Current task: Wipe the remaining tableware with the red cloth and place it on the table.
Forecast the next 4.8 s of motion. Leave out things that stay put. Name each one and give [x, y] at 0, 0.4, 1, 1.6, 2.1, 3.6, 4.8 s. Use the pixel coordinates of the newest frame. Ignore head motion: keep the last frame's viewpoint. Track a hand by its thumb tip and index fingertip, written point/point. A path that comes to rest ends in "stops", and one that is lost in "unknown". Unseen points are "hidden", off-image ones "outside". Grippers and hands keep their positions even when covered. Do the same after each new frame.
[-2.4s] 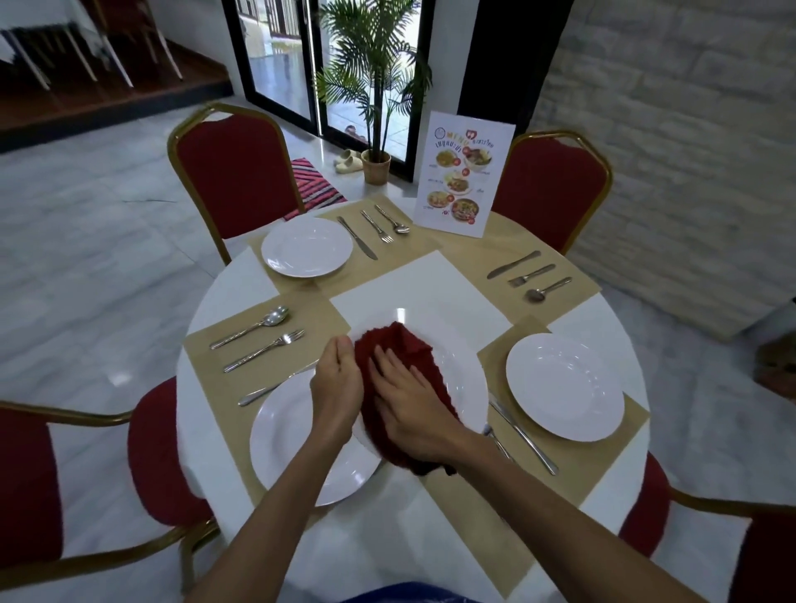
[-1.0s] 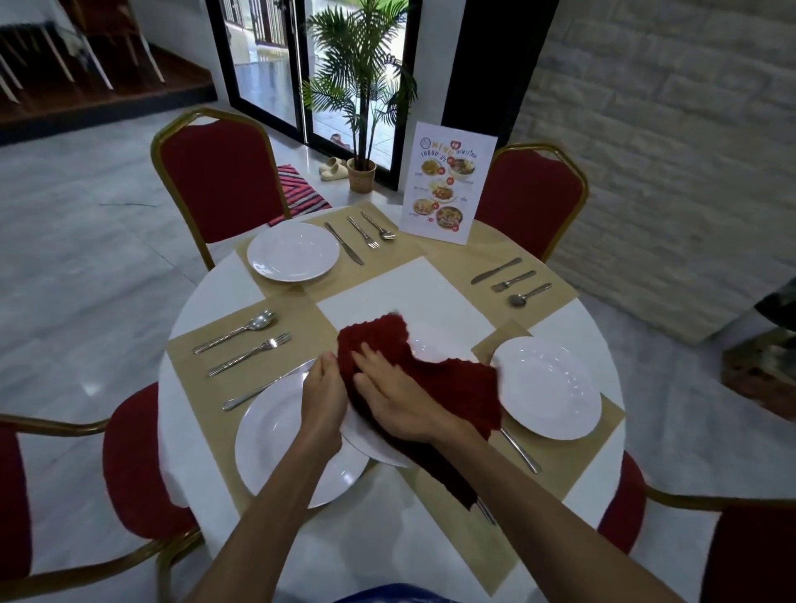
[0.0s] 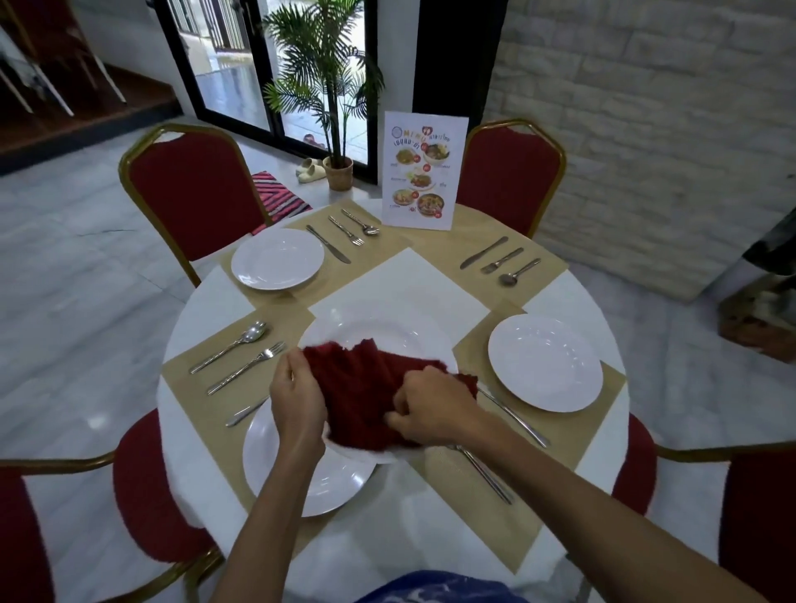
white plate: [377, 380] [380, 378] [366, 379] [362, 358] [391, 341] [437, 449] [484, 459]
red cloth: [371, 393] [364, 411] [373, 382] [425, 342] [454, 355] [496, 413] [501, 453]
left hand: [292, 347]/[319, 355] [292, 352]/[314, 365] [281, 343]/[304, 345] [293, 294]/[314, 313] [317, 323]/[332, 328] [416, 376]/[431, 396] [441, 388]/[467, 412]
right hand: [390, 413]/[408, 422] [349, 415]/[350, 402] [392, 404]/[379, 387] [417, 333]/[430, 339] [441, 360]/[444, 357] [495, 412]/[520, 395] [472, 449]/[475, 430]

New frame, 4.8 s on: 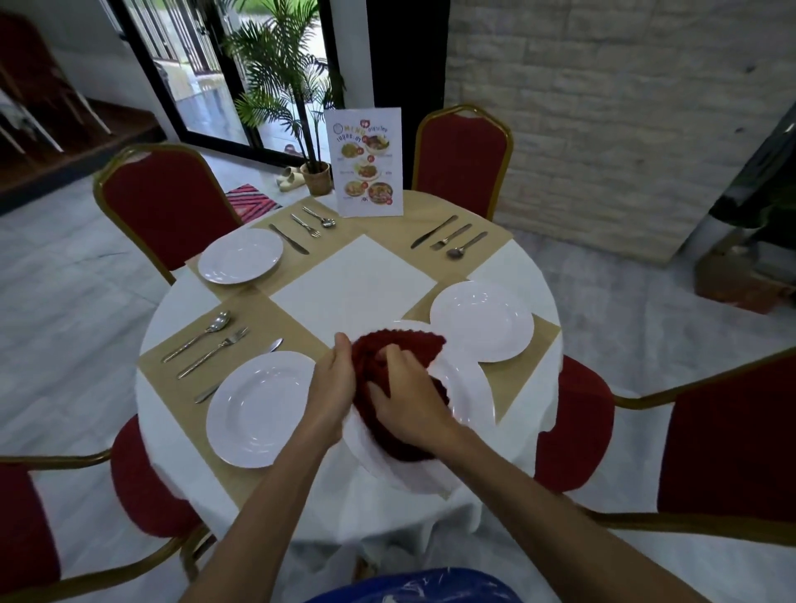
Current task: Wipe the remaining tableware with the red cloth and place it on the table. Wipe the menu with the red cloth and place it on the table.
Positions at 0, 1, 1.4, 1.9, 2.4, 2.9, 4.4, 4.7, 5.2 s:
white plate: [418, 407] [338, 356] [359, 305] [381, 365] stops
red cloth: [398, 383] [391, 382] [401, 299] [410, 339] [406, 249] [413, 182] [397, 204] [378, 233] [394, 231]
menu stand with food pictures: [367, 164] [367, 164] [367, 164] [367, 164] [367, 164] [366, 156] [400, 272] [368, 279] [384, 305]
left hand: [340, 332]/[368, 352] [249, 336]/[271, 336] [296, 304]/[301, 299] [321, 342]/[316, 344] [324, 294]/[314, 308] [341, 178]/[345, 189] [340, 245]/[362, 253] [303, 250]/[325, 261] [319, 272]/[332, 286]
right hand: [371, 380]/[377, 367] [400, 359]/[399, 352] [406, 284]/[411, 287] [413, 326]/[422, 328] [399, 234]/[397, 235] [413, 161]/[417, 160] [381, 216]/[387, 217] [370, 249]/[371, 229] [372, 226]/[381, 220]

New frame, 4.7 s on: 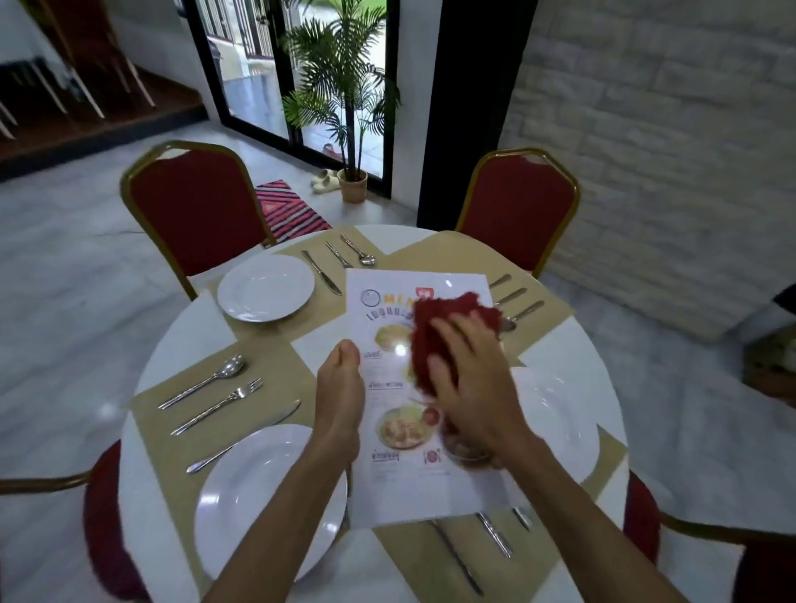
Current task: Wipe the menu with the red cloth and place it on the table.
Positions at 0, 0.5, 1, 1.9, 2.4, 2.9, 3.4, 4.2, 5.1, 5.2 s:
white plate: [400, 444] [400, 444] [400, 444] [400, 444] [400, 444] [400, 444] [400, 444] [400, 444] [465, 397] [478, 376]
red cloth: [448, 336] [468, 337] [426, 381] [446, 262] [423, 265] [429, 280] [429, 297] [450, 373] [527, 368] [546, 357]
menu stand with food pictures: [425, 392] [445, 441] [421, 433] [375, 279] [374, 285] stops
left hand: [351, 344]/[376, 361] [369, 382]/[383, 404] [342, 381]/[364, 400] [314, 281]/[328, 291] [330, 296]/[344, 292] [333, 301]/[340, 304] [334, 303]/[339, 303] [335, 408]/[338, 422] [427, 413]/[415, 361] [444, 387]/[427, 353]
right hand: [437, 359]/[438, 326] [444, 332]/[451, 313] [402, 389]/[410, 355] [435, 243]/[436, 232] [416, 250]/[415, 243] [424, 263]/[421, 258] [428, 279]/[425, 275] [451, 354]/[448, 349] [524, 345]/[524, 329] [550, 332]/[554, 318]

